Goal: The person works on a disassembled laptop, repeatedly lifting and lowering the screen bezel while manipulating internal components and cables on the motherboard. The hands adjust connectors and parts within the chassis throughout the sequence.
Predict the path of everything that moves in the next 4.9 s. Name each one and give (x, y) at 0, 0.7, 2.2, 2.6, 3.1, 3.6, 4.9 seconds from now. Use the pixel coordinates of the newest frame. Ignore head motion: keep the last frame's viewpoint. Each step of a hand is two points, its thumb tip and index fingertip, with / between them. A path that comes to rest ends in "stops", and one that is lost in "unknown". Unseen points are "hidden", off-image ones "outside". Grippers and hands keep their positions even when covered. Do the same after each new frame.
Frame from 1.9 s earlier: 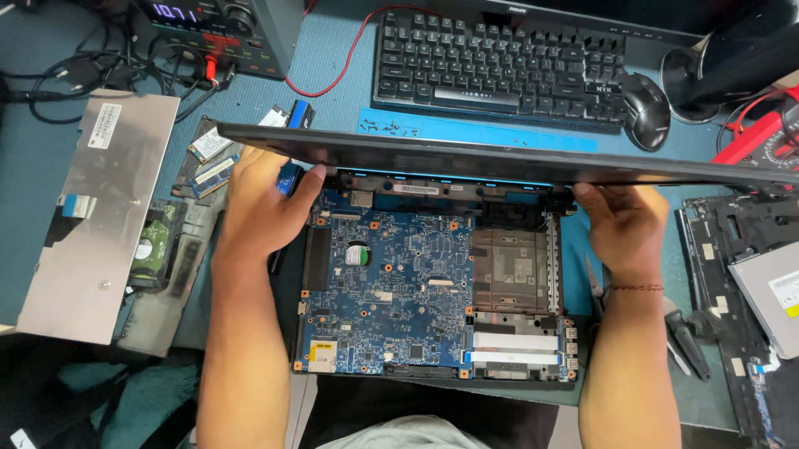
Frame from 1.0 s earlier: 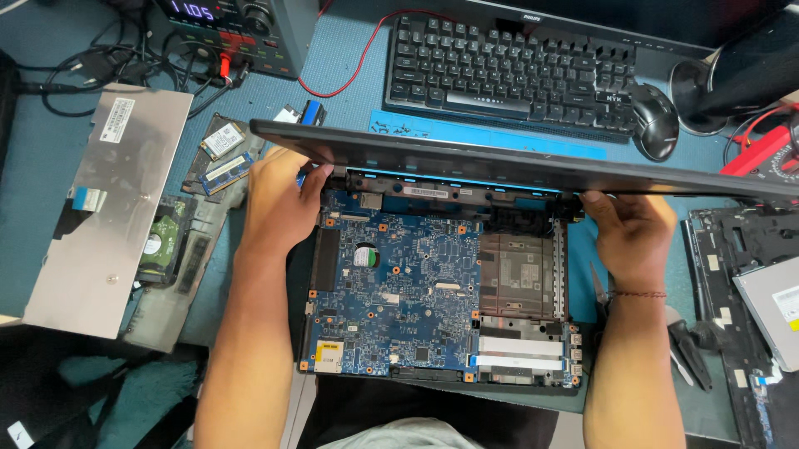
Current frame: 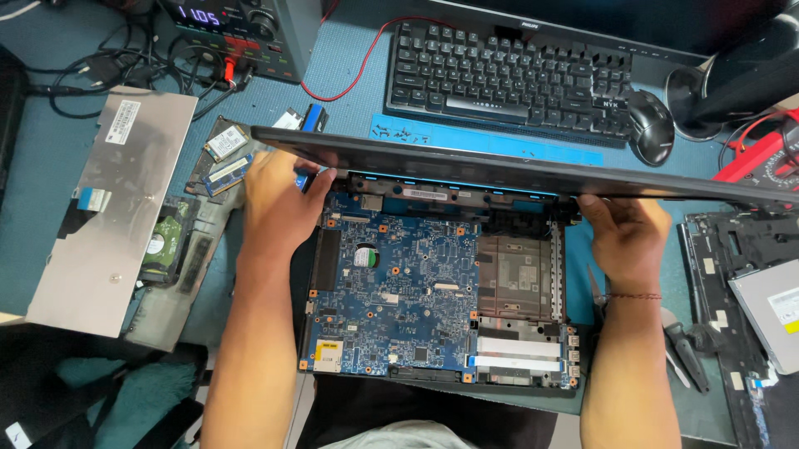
left hand: (326, 172)/(315, 176) (346, 188)/(344, 198) (357, 198)/(352, 180) (353, 209)/(354, 184) (367, 203)/(359, 185) (380, 200)/(365, 190) (394, 181)/(355, 217)

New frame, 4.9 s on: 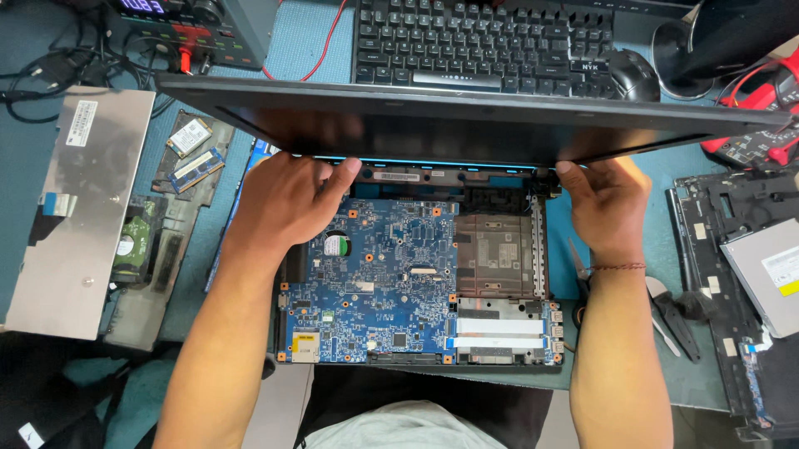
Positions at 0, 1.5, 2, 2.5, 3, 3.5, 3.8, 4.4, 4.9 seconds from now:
left hand: (355, 163)/(323, 203) (312, 161)/(302, 166) (310, 162)/(302, 160) (302, 185)/(303, 165) (289, 151)/(288, 152) (285, 152)/(290, 144) (286, 151)/(289, 146) (293, 151)/(293, 153) (289, 151)/(293, 152)
right hand: (570, 167)/(577, 154) (563, 163)/(576, 173) (564, 164)/(575, 172) (564, 163)/(573, 166) (566, 160)/(573, 167) (569, 161)/(572, 165) (564, 161)/(571, 167) (565, 167)/(568, 170) (542, 189)/(557, 170)

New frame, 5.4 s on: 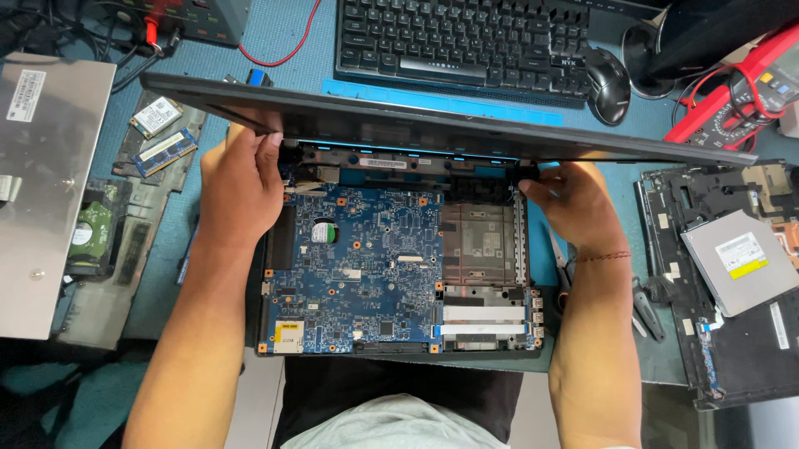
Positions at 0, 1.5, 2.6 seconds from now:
open Acer laptop with exposed blue motherboard: (412, 221) (364, 221) (373, 231)
left hand: (269, 129)/(272, 148) (183, 108)/(256, 75) (171, 65)/(216, 97)
right hand: (527, 189)/(543, 163) (559, 183)/(561, 182) (292, 235)/(292, 189)

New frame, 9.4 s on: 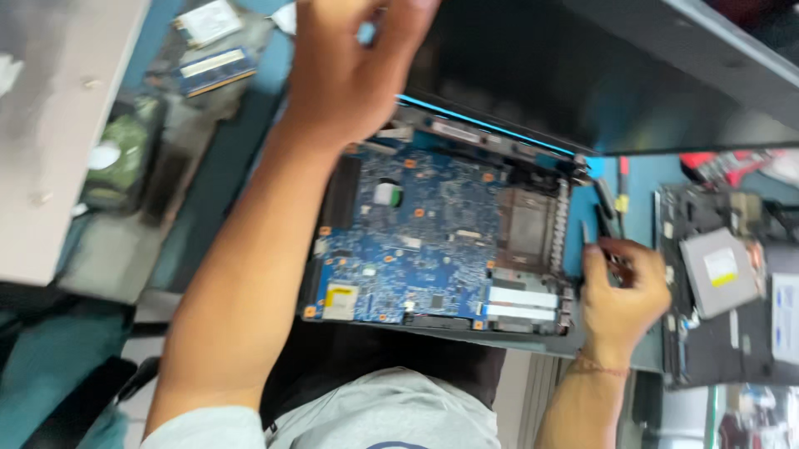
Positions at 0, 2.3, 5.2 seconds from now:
open Acer laptop with exposed blue motherboard: (469, 195) (487, 200) (483, 185)
left hand: outside/(371, 44) (355, 320)/(329, 281) (388, 341)/(372, 322)
right hand: (597, 248)/(602, 246) (710, 53)/outside (643, 2)/outside

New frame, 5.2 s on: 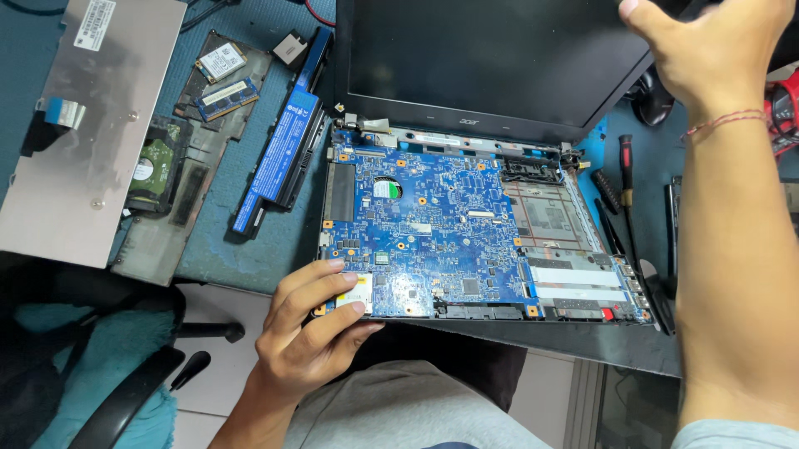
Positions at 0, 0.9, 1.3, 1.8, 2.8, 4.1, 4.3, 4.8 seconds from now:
left hand: (376, 327)/(359, 308) (378, 306)/(363, 292) (380, 310)/(331, 261) (383, 301)/(308, 232) (372, 315)/(310, 273) (347, 247)/(341, 216) (336, 248)/(329, 228) (331, 220)/(316, 201)
right hand: outside (611, 128)/(618, 99) (598, 124)/(608, 101) (592, 120)/(600, 101) (592, 126)/(626, 92) (599, 110)/(598, 89) (602, 116)/(620, 89) (598, 121)/(615, 94)

